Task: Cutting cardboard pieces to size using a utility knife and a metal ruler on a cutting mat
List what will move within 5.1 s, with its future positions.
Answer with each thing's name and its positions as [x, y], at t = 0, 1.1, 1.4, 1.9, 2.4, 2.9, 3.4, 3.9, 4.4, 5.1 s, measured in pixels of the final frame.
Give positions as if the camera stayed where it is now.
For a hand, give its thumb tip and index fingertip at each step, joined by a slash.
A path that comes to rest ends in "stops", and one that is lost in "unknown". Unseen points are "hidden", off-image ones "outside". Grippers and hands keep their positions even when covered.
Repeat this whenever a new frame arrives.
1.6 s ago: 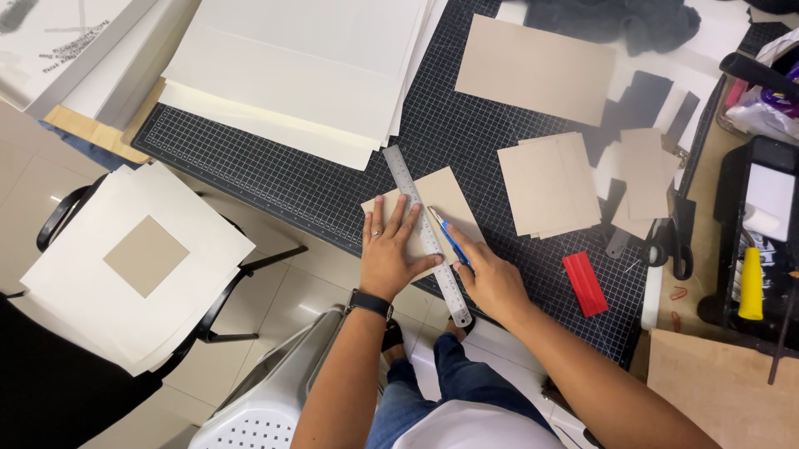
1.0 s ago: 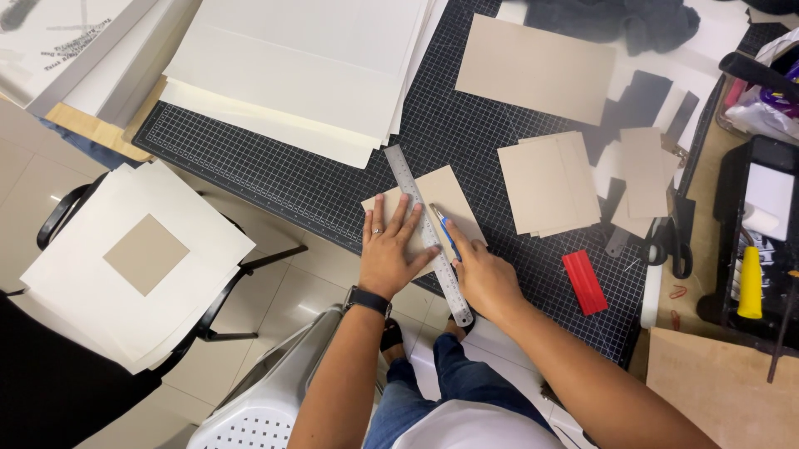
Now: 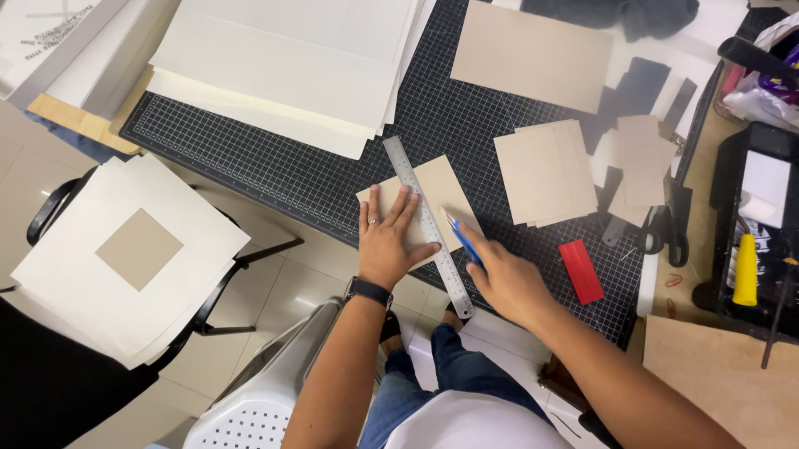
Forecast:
blue utility knife: [466, 243] [463, 264] [460, 261] [474, 265] [434, 193] [438, 220] [460, 226] [430, 200] [469, 278] [429, 201]
right hand: [471, 265]/[463, 224] [477, 295]/[466, 260] [475, 295]/[465, 260] [482, 284]/[468, 244] [441, 211]/[433, 178] [459, 260]/[442, 221] [467, 253]/[457, 209] [440, 215]/[428, 183] [492, 320]/[473, 280] [440, 217]/[429, 186]

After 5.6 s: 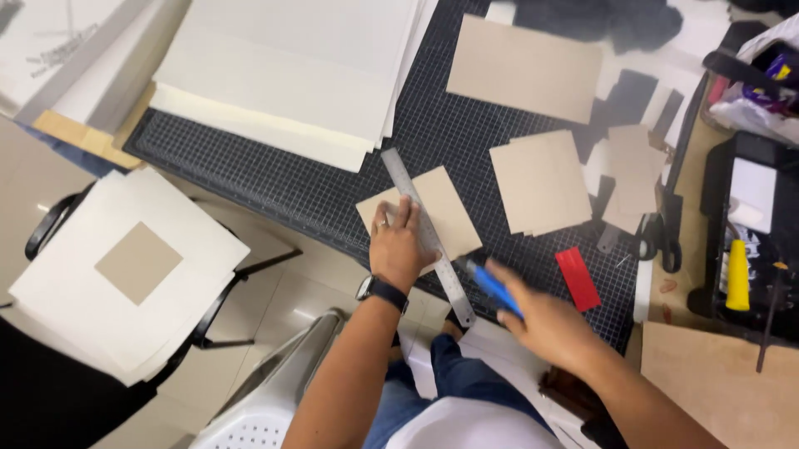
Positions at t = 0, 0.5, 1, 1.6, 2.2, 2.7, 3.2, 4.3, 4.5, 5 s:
blue utility knife: [492, 286] [474, 196] [710, 166] [444, 263] [578, 281] [720, 309] [669, 309] [458, 286] [471, 273] [443, 221]
metal ruler: [427, 237] [431, 235] [433, 239] [420, 224] [516, 248] [649, 237] [607, 238] [416, 241] [424, 248] [425, 248]
tan cardboard piece: [418, 223] [394, 227] [393, 236] [395, 240] [445, 227] [534, 181] stops
narrow tan cardboard strip: hidden [443, 208] [641, 163] [636, 171] stops
tan cardboard sheet: [524, 69] [524, 69] [524, 69] [524, 69] [524, 69] [532, 69] [526, 73] [409, 223] stops
left hand: [437, 255]/[414, 204] [440, 255]/[416, 205] [410, 253]/[386, 222] [403, 248]/[368, 195] [430, 190]/[423, 186] [508, 94]/[478, 61] [472, 52]/[463, 48] [433, 253]/[398, 201] [432, 256]/[401, 198] [437, 259]/[399, 196]
right hand: [499, 318]/[492, 260] [461, 231]/[481, 213] [670, 185]/[708, 181] [439, 303]/[464, 274] [553, 321]/[564, 296] [687, 332]/[699, 320] [684, 297]/[625, 307] [446, 314]/[464, 294] [459, 291]/[472, 286] [453, 247]/[444, 215]

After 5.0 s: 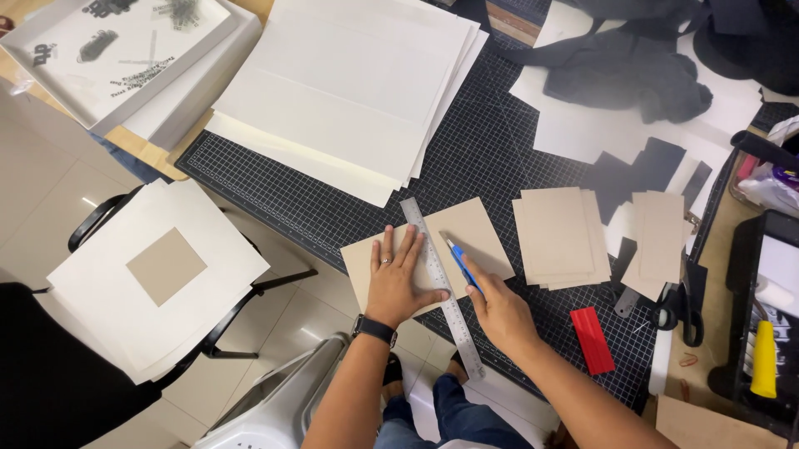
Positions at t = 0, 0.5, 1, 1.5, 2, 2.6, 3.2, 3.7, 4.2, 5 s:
blue utility knife: [462, 263] [459, 266] [461, 265] [461, 263] [459, 253] [466, 264] [478, 305] [473, 302] [475, 302] [448, 241]
right hand: [470, 289]/[464, 257] [468, 292]/[461, 260] [468, 293]/[464, 258] [467, 290]/[464, 259] [470, 271]/[462, 251] [476, 287]/[468, 258] [486, 337]/[482, 299] [482, 335]/[476, 298] [484, 333]/[479, 294] [456, 263]/[448, 235]

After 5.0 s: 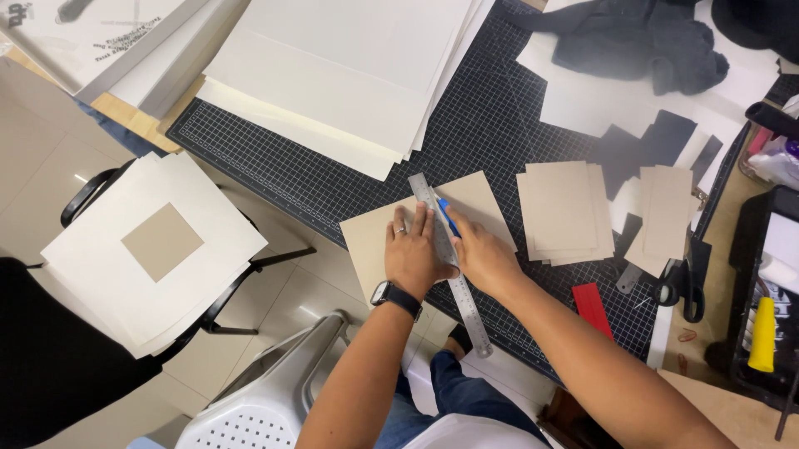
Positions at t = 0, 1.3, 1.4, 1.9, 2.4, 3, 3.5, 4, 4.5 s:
blue utility knife: [448, 217] [445, 216] [447, 220] [495, 307] [445, 218] [500, 318] [512, 199] [574, 236] [492, 298]
tan cardboard sheet: [428, 237] [426, 235] [426, 236] [425, 235] [426, 236] [428, 239] [394, 248] stops
tan cardboard piece: hidden hidden hidden hidden hidden hidden [472, 219] [553, 207] [554, 200]
left hand: [457, 277]/[429, 212] [455, 273]/[428, 210] [455, 275]/[428, 211] [455, 271]/[426, 207] [454, 274]/[428, 211] [456, 274]/[428, 209] [457, 277]/[429, 213] [435, 246]/[415, 208] [415, 310]/[381, 228]
right hand: [456, 240]/[447, 211] [453, 239]/[445, 212] [455, 241]/[446, 215] [505, 338]/[492, 300] [452, 242]/[444, 215] [504, 338]/[503, 290] [495, 228]/[514, 215] [534, 268]/[563, 257] [487, 346]/[502, 313]

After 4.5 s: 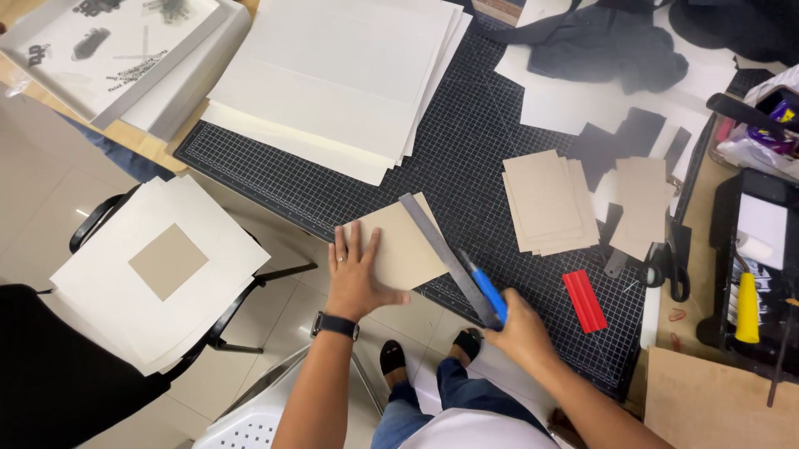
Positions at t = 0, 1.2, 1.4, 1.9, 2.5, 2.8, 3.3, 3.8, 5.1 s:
blue utility knife: [487, 291] [489, 235] [481, 221] [465, 244] [460, 246] [456, 243] [453, 232] [474, 264] [475, 246]
tan cardboard sheet: [395, 246] [423, 233] stops
left hand: [414, 304]/[377, 230] [448, 270]/[417, 218] [446, 269]/[418, 215] [446, 268]/[419, 213] [446, 268]/[418, 213] [447, 268]/[419, 213] [453, 273]/[424, 214] stops
right hand: [485, 336]/[498, 304] [478, 254]/[495, 243] [471, 243]/[487, 232] [467, 266]/[463, 228] [463, 267]/[457, 231] [463, 267]/[452, 231] [461, 251]/[449, 220] [478, 283]/[470, 249] [483, 273]/[473, 232]

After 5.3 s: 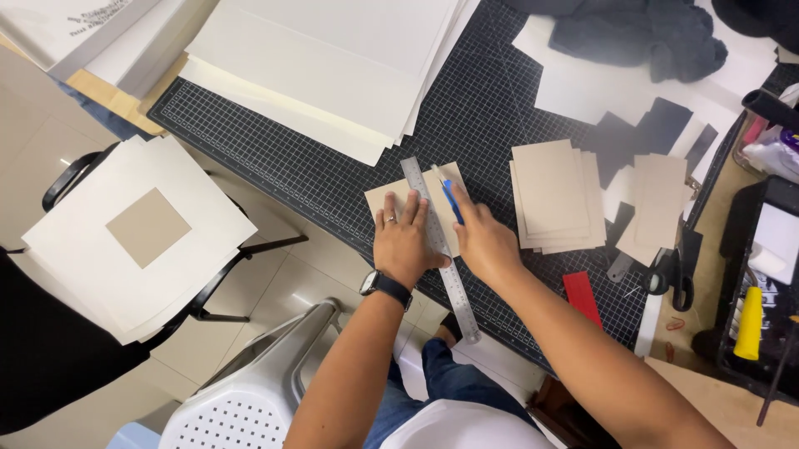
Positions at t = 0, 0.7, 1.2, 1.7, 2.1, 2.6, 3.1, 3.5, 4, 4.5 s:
blue utility knife: [451, 200] [456, 255] [453, 207] [441, 215] [485, 288] [436, 205] [477, 299] [467, 201] [710, 180] [469, 272]
metal ruler: [441, 249] [438, 249] [439, 250] [440, 248] [439, 248] [440, 248] [440, 250] [443, 250] [445, 253] [440, 232]
tan cardboard sheet: [423, 220] [424, 219] [423, 219] [423, 218] [424, 217] [422, 219] [425, 219] [405, 214] [406, 224] [411, 231]
narrow tan cardboard strip: hidden hidden hidden hidden hidden hidden hidden [448, 202] [636, 190] [671, 198]
left hand: [450, 267]/[424, 201] [448, 266]/[423, 202] [448, 266]/[424, 201] [447, 264]/[423, 201] [447, 263]/[422, 200] [447, 266]/[422, 202] [448, 264]/[423, 200] [450, 264]/[426, 199] [452, 263]/[426, 203] [418, 252]/[396, 185]
right hand: [455, 228]/[454, 185] [473, 301]/[461, 255] [460, 233]/[455, 195] [456, 249]/[443, 210] [499, 316]/[482, 277] [446, 228]/[436, 192] [487, 337]/[480, 294] [457, 230]/[479, 215] [650, 206]/[686, 199] [446, 299]/[482, 286]

